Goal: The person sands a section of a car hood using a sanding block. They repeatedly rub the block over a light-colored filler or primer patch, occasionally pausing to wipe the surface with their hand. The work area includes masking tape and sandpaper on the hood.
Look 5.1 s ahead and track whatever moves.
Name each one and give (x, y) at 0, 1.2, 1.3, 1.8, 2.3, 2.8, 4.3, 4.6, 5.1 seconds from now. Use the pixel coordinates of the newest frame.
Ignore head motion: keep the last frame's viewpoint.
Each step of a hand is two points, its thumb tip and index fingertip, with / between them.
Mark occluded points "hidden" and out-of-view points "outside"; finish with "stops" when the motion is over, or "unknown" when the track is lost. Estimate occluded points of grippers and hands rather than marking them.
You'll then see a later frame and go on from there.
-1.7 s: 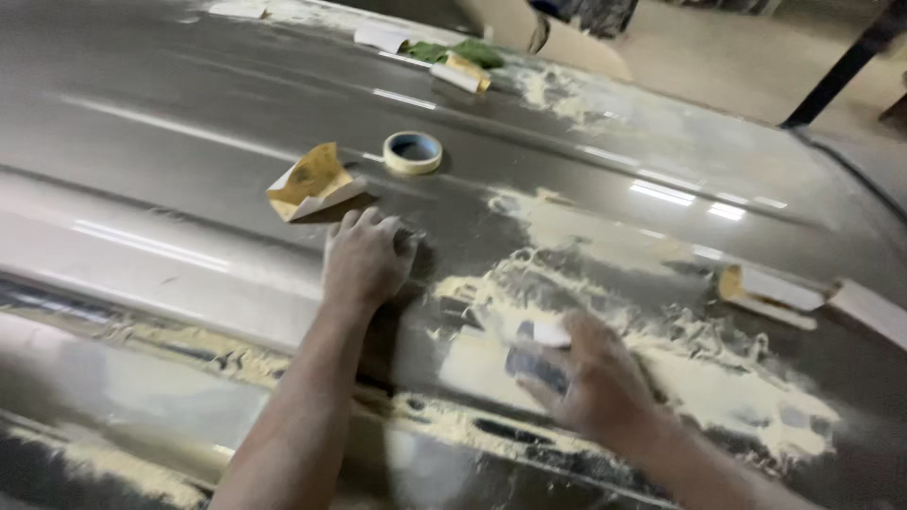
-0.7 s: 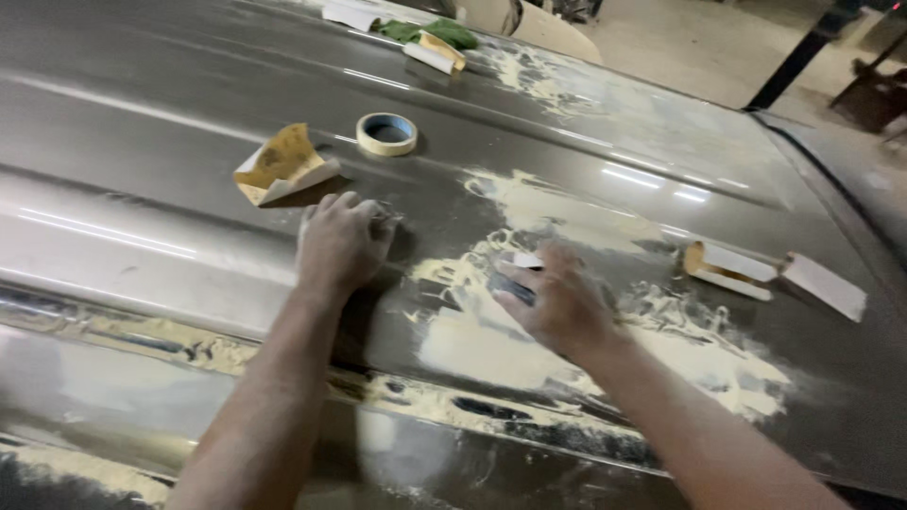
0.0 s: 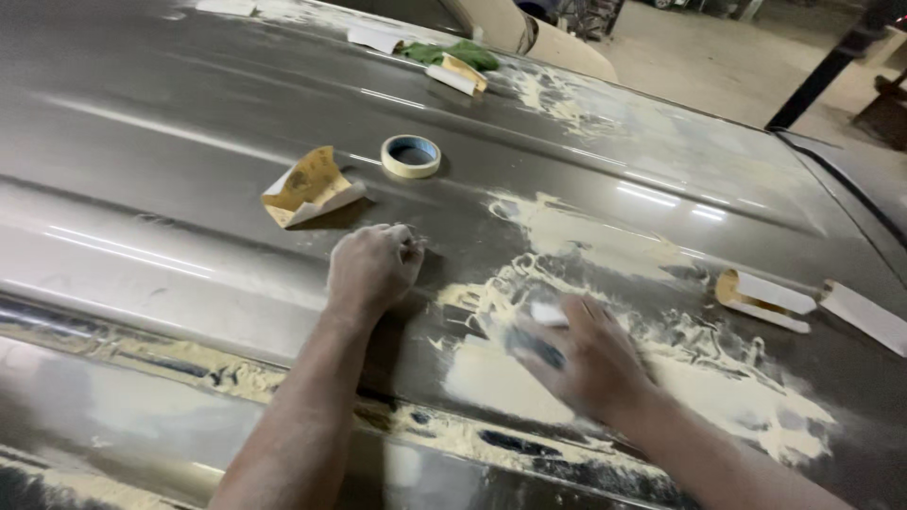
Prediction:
dark sanding block wrapped in white sandpaper: (547, 337) (613, 359) (622, 350) (624, 331) (523, 312) (570, 353) (661, 335) (641, 333) (560, 357)
left hand: (416, 248)/(405, 249) (408, 244)/(394, 250) (411, 243)/(397, 250) (406, 242)/(396, 247) (407, 241)/(393, 243) (402, 240)/(391, 245) (635, 357)/(598, 318) (661, 355)/(611, 312) (540, 334)/(535, 326)
right hand: (514, 356)/(518, 320) (582, 370)/(584, 328) (589, 364)/(591, 332) (599, 348)/(621, 316) (509, 343)/(512, 309) (538, 382)/(538, 320) (703, 304)/(655, 294) (667, 312)/(634, 295) (612, 365)/(589, 321)

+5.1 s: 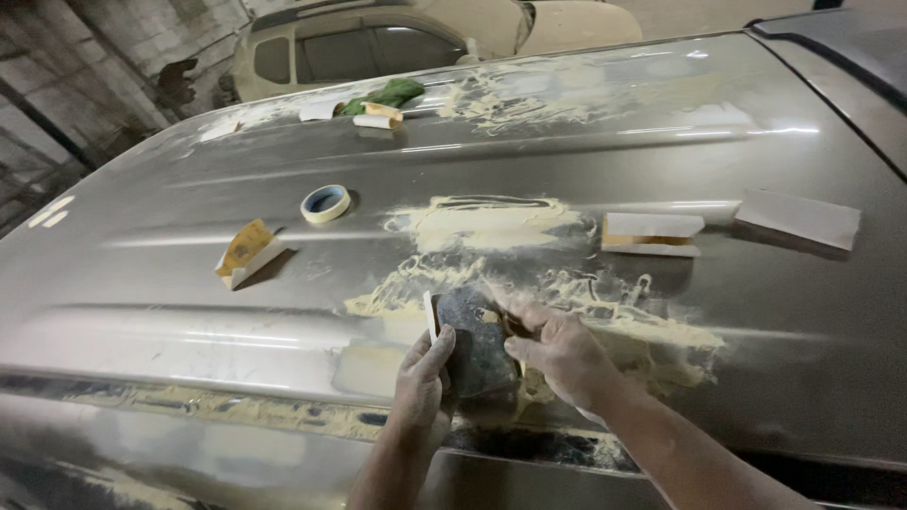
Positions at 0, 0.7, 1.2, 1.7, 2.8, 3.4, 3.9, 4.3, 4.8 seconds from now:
dark sanding block wrapped in white sandpaper: (473, 344) (373, 328) (374, 333) (364, 343) (371, 336) (431, 378) (477, 374) (474, 358) (473, 330)
left hand: (449, 328)/(461, 320) (397, 340)/(367, 309) (400, 334)/(382, 304) (393, 342)/(378, 341) (398, 331)/(383, 330) (440, 367)/(432, 361) (488, 369)/(487, 351) (495, 350)/(489, 342) (493, 331)/(486, 329)
right hand: (505, 342)/(498, 305) (511, 332)/(548, 240) (544, 306)/(574, 224) (537, 323)/(549, 255) (533, 335)/(543, 272) (529, 343)/(533, 284) (535, 338)/(540, 278) (532, 344)/(533, 285) (538, 336)/(542, 274)

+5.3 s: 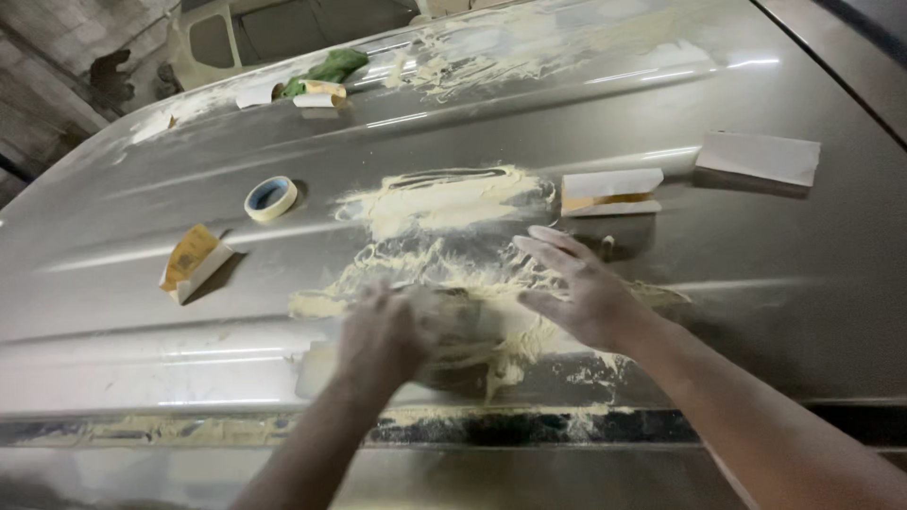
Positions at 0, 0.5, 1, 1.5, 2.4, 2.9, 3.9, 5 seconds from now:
dark sanding block wrapped in white sandpaper: (400, 319) (451, 328) (413, 338) (289, 332) (279, 295) (457, 274) (444, 258) (448, 262)
left hand: (421, 311)/(409, 297) (467, 319)/(455, 318) (441, 315)/(436, 328) (290, 294)/(288, 302) (232, 287)/(261, 270) (462, 300)/(473, 259) (421, 278)/(424, 224) (416, 281)/(430, 228)
right hand: (522, 298)/(522, 238) (531, 296)/(530, 241) (530, 295)/(531, 241) (551, 300)/(546, 239) (371, 397)/(384, 310) (482, 267)/(498, 225) (456, 279)/(453, 225) (459, 282)/(449, 222)

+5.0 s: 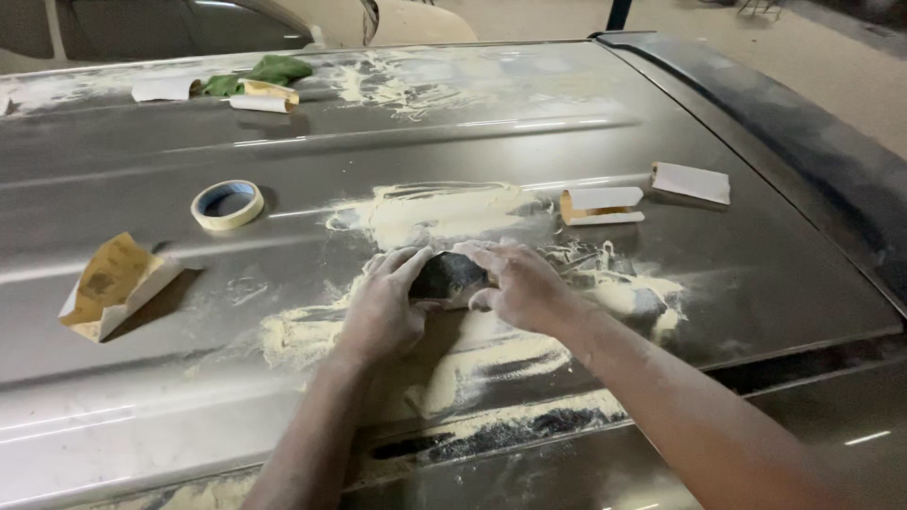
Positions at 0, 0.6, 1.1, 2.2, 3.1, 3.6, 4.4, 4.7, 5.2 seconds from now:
dark sanding block wrapped in white sandpaper: (449, 279) (455, 278) (458, 275) (416, 281) (392, 286) (409, 290) (441, 289) (452, 284) (469, 283)
left hand: (412, 301)/(427, 247) (424, 297)/(436, 243) (423, 294)/(439, 239) (375, 303)/(397, 247) (353, 308)/(375, 258) (369, 310)/(397, 266) (409, 315)/(425, 262) (417, 309)/(436, 253) (442, 316)/(447, 269)
right hand: (464, 298)/(452, 239) (475, 297)/(463, 241) (475, 300)/(459, 238) (437, 314)/(430, 255) (413, 309)/(409, 252) (427, 310)/(417, 256) (460, 301)/(450, 251) (476, 296)/(467, 248) (486, 296)/(472, 246)

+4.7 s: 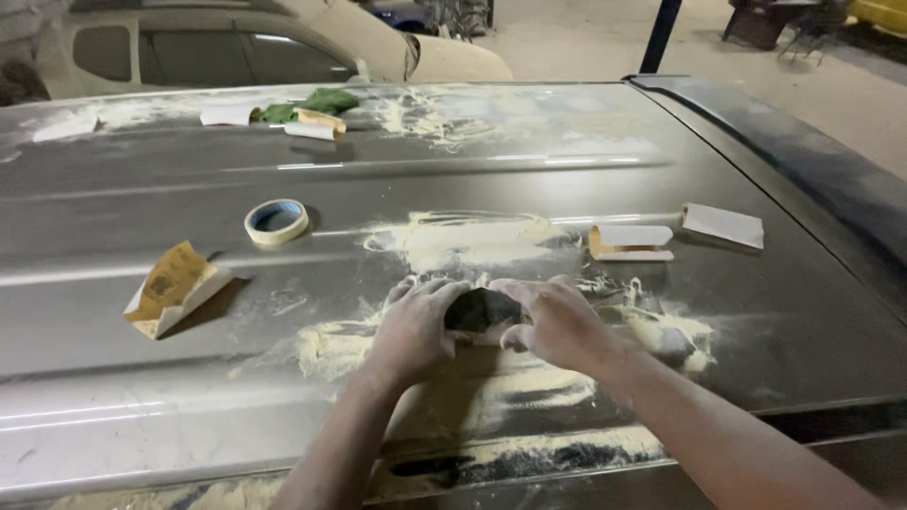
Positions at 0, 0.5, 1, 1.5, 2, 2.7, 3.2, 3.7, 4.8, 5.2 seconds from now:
dark sanding block wrapped in white sandpaper: (480, 312) (497, 312) (503, 299) (507, 343) (605, 343) (638, 347) (580, 345) (492, 312) (508, 312) (513, 310)
left hand: (445, 333)/(466, 281) (469, 343)/(476, 297) (469, 319)/(482, 279) (505, 382)/(483, 324) (612, 428)/(611, 371) (599, 400)/(544, 324) (427, 396)/(402, 349) (326, 276)/(310, 268) stops
right hand: (503, 325)/(497, 277) (513, 326)/(502, 276) (520, 326)/(516, 272) (541, 348)/(523, 300) (634, 353)/(609, 353) (662, 325)/(648, 325) (570, 355)/(571, 304) (485, 318)/(497, 287) (491, 338)/(507, 282) (493, 323)/(505, 276)

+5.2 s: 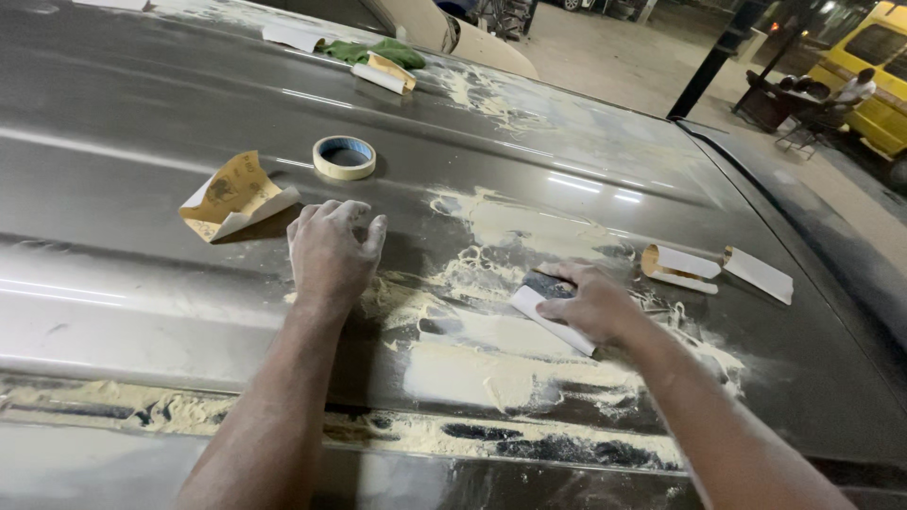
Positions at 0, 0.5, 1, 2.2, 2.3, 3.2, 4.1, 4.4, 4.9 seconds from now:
dark sanding block wrapped in white sandpaper: (556, 307) (545, 302) (543, 307) (531, 309) (520, 292) (547, 310) (580, 313) (588, 311) (604, 312)
left hand: (382, 223)/(364, 211) (380, 227)/(364, 216) (383, 223)/(366, 213) (401, 220)/(387, 210) (403, 222)/(388, 211) (369, 214)/(356, 212) (369, 214)/(358, 214) (375, 213)/(363, 212) (375, 210)/(363, 211)
right hand: (538, 315)/(551, 273) (522, 286)/(548, 267) (530, 294)/(541, 284) (518, 289)/(514, 272) (519, 285)/(516, 269) (537, 294)/(534, 278) (570, 304)/(571, 282) (588, 306)/(589, 283) (600, 307)/(597, 286)

